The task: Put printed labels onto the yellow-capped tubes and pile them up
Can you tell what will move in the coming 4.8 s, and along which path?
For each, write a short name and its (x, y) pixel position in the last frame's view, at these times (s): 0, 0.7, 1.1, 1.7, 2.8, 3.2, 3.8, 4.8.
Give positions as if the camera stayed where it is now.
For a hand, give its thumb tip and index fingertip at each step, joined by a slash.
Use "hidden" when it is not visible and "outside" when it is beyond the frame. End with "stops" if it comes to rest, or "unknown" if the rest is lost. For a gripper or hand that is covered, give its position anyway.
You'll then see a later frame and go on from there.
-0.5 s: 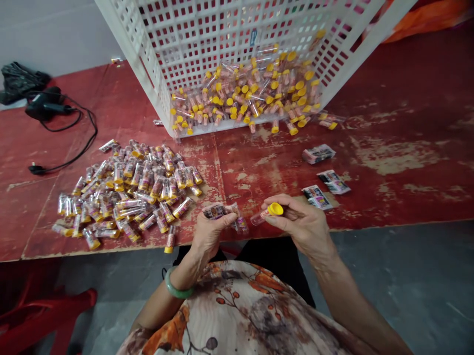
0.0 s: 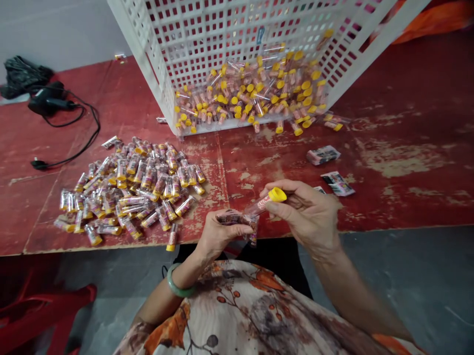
stack of printed labels: (232, 218) (219, 209) (224, 207) (223, 207) (224, 215) (221, 212) (216, 210) (159, 251)
yellow-capped tube: (268, 201) (269, 287) (272, 233) (262, 230) (244, 217) (239, 212) (234, 207) (175, 170)
left hand: (255, 230)/(248, 223) (230, 204)/(227, 203) (235, 202)/(231, 201) (235, 202)/(232, 203) (247, 222)/(241, 217) (243, 216)/(239, 213) (236, 209)/(234, 207) (164, 237)/(153, 232)
right hand: (268, 204)/(270, 187) (268, 291)/(267, 288) (273, 238)/(278, 231) (258, 237)/(263, 228) (257, 229)/(251, 227) (253, 226)/(249, 229) (250, 229)/(248, 222) (170, 168)/(177, 162)

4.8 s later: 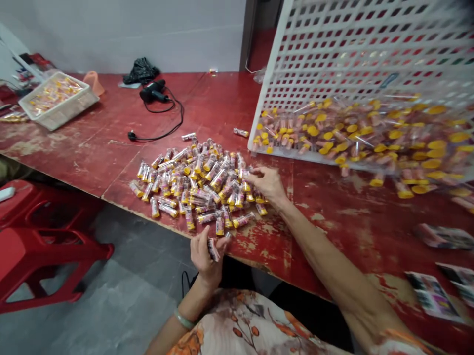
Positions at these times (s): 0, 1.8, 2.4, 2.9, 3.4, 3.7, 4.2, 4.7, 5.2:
stack of printed labels: (213, 248) (200, 210) (245, 220) (272, 223) (264, 220) (268, 222) (272, 226) stops
yellow-capped tube: hidden hidden (293, 224) (305, 227) (329, 254) (316, 263) (316, 260) (319, 263) (321, 271)
left hand: (222, 238)/(211, 228) (198, 206)/(193, 193) (261, 224)/(258, 220) (292, 235)/(282, 224) (287, 227)/(273, 217) (289, 225)/(280, 225) (297, 228)/(282, 228) stops

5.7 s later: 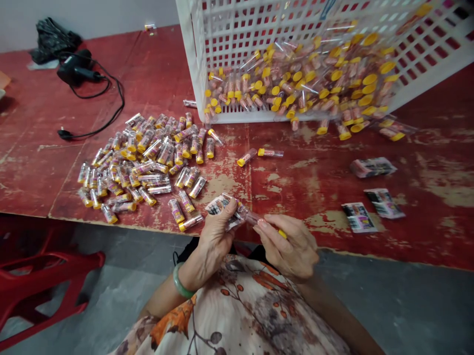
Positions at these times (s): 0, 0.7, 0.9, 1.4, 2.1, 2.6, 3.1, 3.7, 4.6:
stack of printed labels: (221, 205) (223, 206) (224, 208) (226, 213) (222, 213) (210, 208) (182, 203) (196, 202) (212, 202)
yellow-capped tube: (267, 225) (255, 227) (249, 220) (246, 214) (241, 211) (227, 202) (218, 166) (209, 162) (209, 162)
yellow-capped tube: (247, 157) (247, 157) (247, 157) (247, 157) (247, 157) (247, 157) (247, 157) (248, 157) (257, 217)
left hand: (238, 200)/(230, 202) (240, 206)/(234, 203) (242, 209)/(236, 206) (247, 218)/(243, 212) (243, 216)/(238, 209) (231, 208)/(227, 204) (189, 191)/(196, 193) (209, 201)/(205, 197) (232, 206)/(223, 196)
right hand: (261, 230)/(258, 226) (249, 231)/(252, 224) (245, 231)/(247, 217) (253, 227)/(254, 221) (253, 227)/(247, 223) (237, 219)/(230, 210) (224, 173)/(220, 171) (243, 159)/(247, 150) (244, 215)/(250, 206)

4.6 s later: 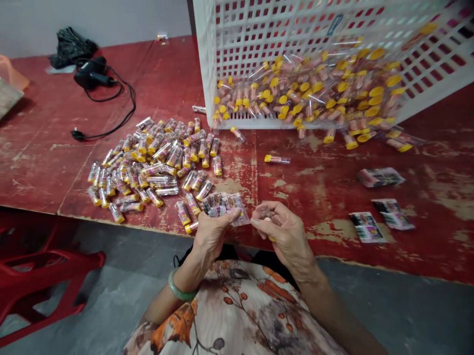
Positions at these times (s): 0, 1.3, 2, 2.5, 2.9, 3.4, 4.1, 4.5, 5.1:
stack of printed labels: (221, 205) (227, 211) (227, 212) (228, 211) (235, 217) (227, 215) (221, 214) (223, 216) (182, 215)
yellow-capped tube: (265, 221) (266, 239) (260, 236) (255, 227) (255, 217) (246, 214) (241, 215) (244, 221) (208, 216)
left hand: (241, 210)/(231, 199) (248, 213)/(240, 207) (253, 220)/(245, 214) (256, 223)/(245, 218) (267, 235)/(257, 222) (252, 224)/(245, 215) (245, 225)/(239, 205) (246, 227)/(240, 207) (195, 213)/(198, 207)
right hand: (253, 219)/(258, 210) (263, 243)/(264, 235) (255, 237)/(255, 232) (274, 238)/(264, 227) (270, 233)/(262, 229) (259, 230)/(252, 226) (251, 236)/(252, 208) (248, 231)/(242, 206) (214, 226)/(201, 203)

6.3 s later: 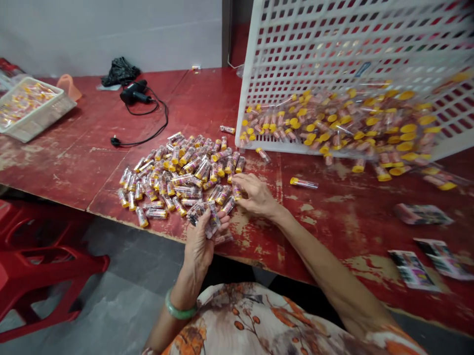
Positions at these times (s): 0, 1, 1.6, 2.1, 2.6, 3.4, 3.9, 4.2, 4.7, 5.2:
stack of printed labels: (203, 216) (235, 219) (247, 225) (258, 229) (259, 228) (265, 236) (259, 234) (245, 225) (240, 224) (195, 217)
yellow-capped tube: (263, 155) (278, 241) (300, 235) (320, 246) (296, 248) (285, 241) (275, 235) (263, 227) (259, 225) (231, 188)
left hand: (213, 208)/(218, 211) (254, 218)/(243, 210) (267, 224)/(254, 211) (274, 221)/(266, 218) (280, 229)/(268, 225) (298, 249)/(285, 235) (289, 247)/(278, 234) (270, 232)/(262, 223) (264, 230)/(256, 219) (206, 204)/(207, 207)
right hand: (238, 200)/(230, 183) (276, 232)/(269, 221) (301, 226)/(291, 215) (321, 249)/(335, 243) (296, 259)/(310, 246) (296, 253)/(295, 245) (285, 250)/(285, 243) (270, 241)/(271, 219) (270, 241)/(267, 222) (229, 198)/(229, 177)

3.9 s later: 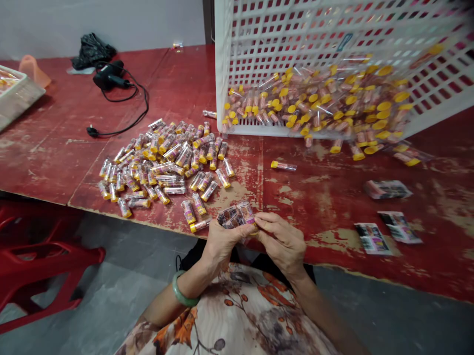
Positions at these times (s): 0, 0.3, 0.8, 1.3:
stack of printed labels: (231, 216) (219, 209) (214, 208) (172, 204)
yellow-capped tube: (248, 216) (237, 209) (231, 208) (209, 174)
left hand: (256, 225)/(249, 215) (240, 213)/(237, 206) (234, 212)/(230, 202) (182, 192)/(185, 194)
right hand: (256, 229)/(254, 222) (242, 222)/(243, 201) (243, 221)/(238, 204) (207, 184)/(207, 163)

